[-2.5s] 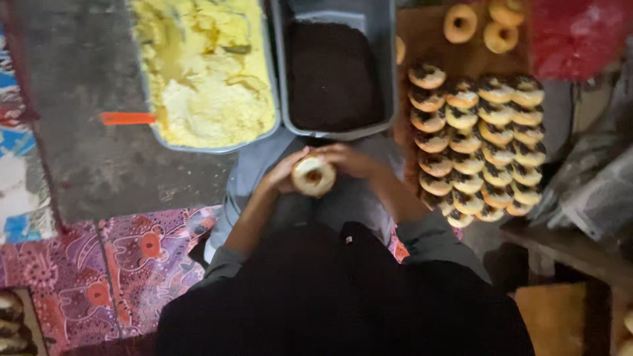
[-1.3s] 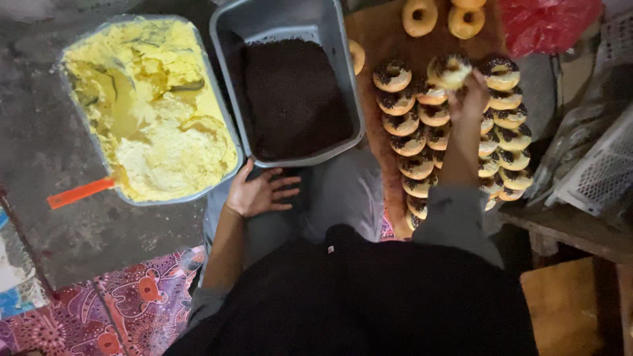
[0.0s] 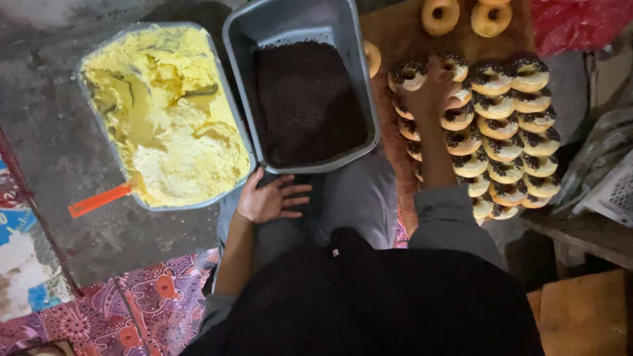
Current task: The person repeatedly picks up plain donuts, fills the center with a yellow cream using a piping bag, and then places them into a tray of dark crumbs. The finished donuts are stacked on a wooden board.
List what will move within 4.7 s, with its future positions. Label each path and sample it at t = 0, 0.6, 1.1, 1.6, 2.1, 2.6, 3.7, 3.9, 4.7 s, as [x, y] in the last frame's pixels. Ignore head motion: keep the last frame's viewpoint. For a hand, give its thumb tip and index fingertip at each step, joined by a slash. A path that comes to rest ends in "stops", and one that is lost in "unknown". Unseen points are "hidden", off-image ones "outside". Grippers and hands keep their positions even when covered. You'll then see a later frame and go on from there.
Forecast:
ring donut: [491, 18] [488, 8] [324, 139] [222, 279] [139, 219] [126, 237] [127, 293] [132, 296] [129, 277]
ring donut: [494, 1] [397, 81] [309, 154] [204, 274] [161, 286] [170, 250] [157, 258] [163, 256] [166, 277]
left hand: [259, 167]/[294, 178] [263, 163]/[293, 169] [248, 181]/[288, 160] [222, 246]/[210, 216] [168, 259]/[188, 230] [173, 233]/[189, 209] [162, 234]/[182, 207] [168, 231]/[190, 204] [165, 248]/[178, 228]
right hand: [397, 84]/[440, 61] [480, 18]/[501, 8] [330, 169]/[331, 137] [249, 228]/[249, 214] [195, 189]/[179, 174] [186, 205]/[166, 190] [201, 249]/[175, 240] [203, 245]/[185, 229] [188, 236]/[168, 223]

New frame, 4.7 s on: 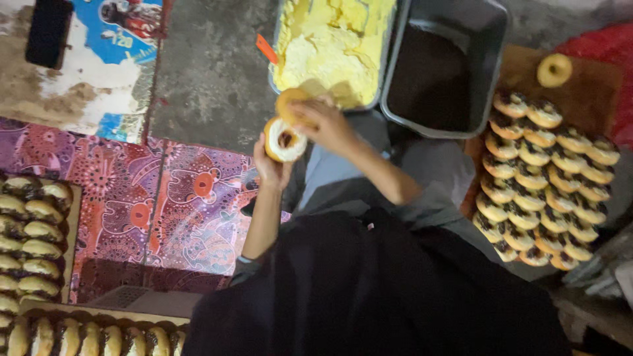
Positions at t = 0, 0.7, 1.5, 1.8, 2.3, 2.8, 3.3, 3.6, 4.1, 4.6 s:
ring donut: [296, 107] [347, 116] [341, 137] [331, 138] [344, 128] [366, 109] [341, 142] [359, 146] [418, 76] [425, 82]
ring donut: [285, 139] [289, 120] [310, 138] [308, 140] [314, 137] [321, 143] [321, 141] [335, 133] [347, 132] [365, 145]
left hand: [259, 132]/[280, 122] [292, 145]/[283, 117] [288, 128]/[317, 121] [293, 131]/[309, 117] [306, 140]/[316, 120] [299, 142]/[320, 124] [304, 136]/[328, 127] [314, 127]/[338, 120] [323, 121]/[346, 117] [343, 134]/[365, 133]
right hand: [298, 127]/[295, 105] [380, 107]/[351, 94] [358, 164]/[345, 142] [346, 168]/[333, 145] [333, 149]/[337, 124] [350, 134]/[362, 109] [342, 172]/[349, 146] [358, 172]/[356, 146] [417, 87]/[423, 66] [429, 84]/[429, 71]

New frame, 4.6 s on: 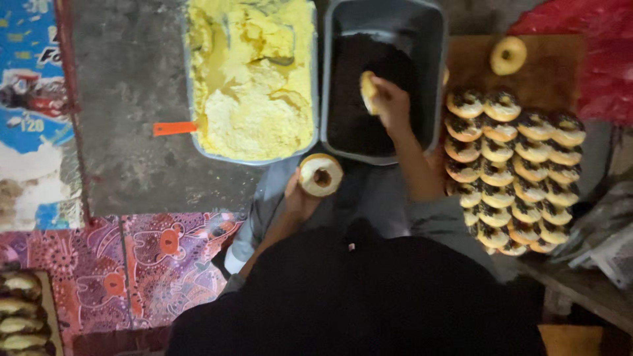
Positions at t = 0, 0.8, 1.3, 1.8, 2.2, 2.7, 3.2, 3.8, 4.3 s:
ring donut: [371, 93] [537, 102] stops
ring donut: [320, 175] [328, 159] [333, 175] [376, 79] [373, 105] [545, 134] [562, 111] [573, 106] [573, 106]
ring donut: [508, 55] [508, 55] [508, 55] [508, 55] [508, 55] [508, 55] [508, 55] [508, 55] [497, 48]
ring donut: [445, 76] [445, 76] [445, 76] [445, 76] [445, 76] [445, 76] [445, 76] [445, 76] [496, 49]
left hand: [295, 167]/[319, 160] [301, 150]/[325, 141] [316, 160]/[332, 160] [328, 154]/[349, 159] [318, 156]/[342, 162] [314, 144]/[340, 154] [322, 135]/[349, 149] [317, 138]/[344, 151] [317, 140]/[344, 151]
right hand: [375, 96]/[372, 81] [547, 104]/[556, 100] [416, 130]/[403, 130] [378, 85]/[373, 77] [380, 99]/[376, 89] [558, 141]/[556, 136] [580, 104]/[581, 111] [485, 54]/[496, 50] [482, 31]/[499, 20]

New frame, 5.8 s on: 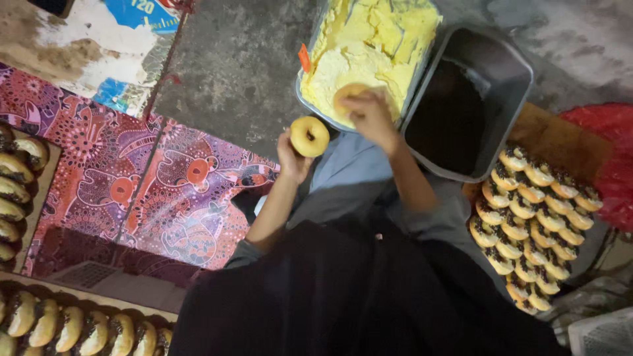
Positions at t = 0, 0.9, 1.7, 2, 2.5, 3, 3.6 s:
ring donut: [309, 136] [314, 138] [368, 145] [366, 142] [385, 171] [381, 161] [398, 166]
ring donut: [352, 102] [333, 118] [424, 127] [428, 118] [453, 115] [526, 154] [524, 138]
left hand: [287, 129]/[306, 124] [296, 130]/[317, 124] [347, 132]/[365, 131] [346, 130]/[365, 130] [368, 158]/[384, 161] [359, 149]/[374, 155] [383, 148]/[402, 162]
right hand: [342, 121]/[335, 104] [338, 136]/[332, 117] [399, 153]/[406, 130] [431, 126]/[434, 111] [447, 124]/[448, 112] [537, 164]/[539, 160] [513, 157]/[514, 152]

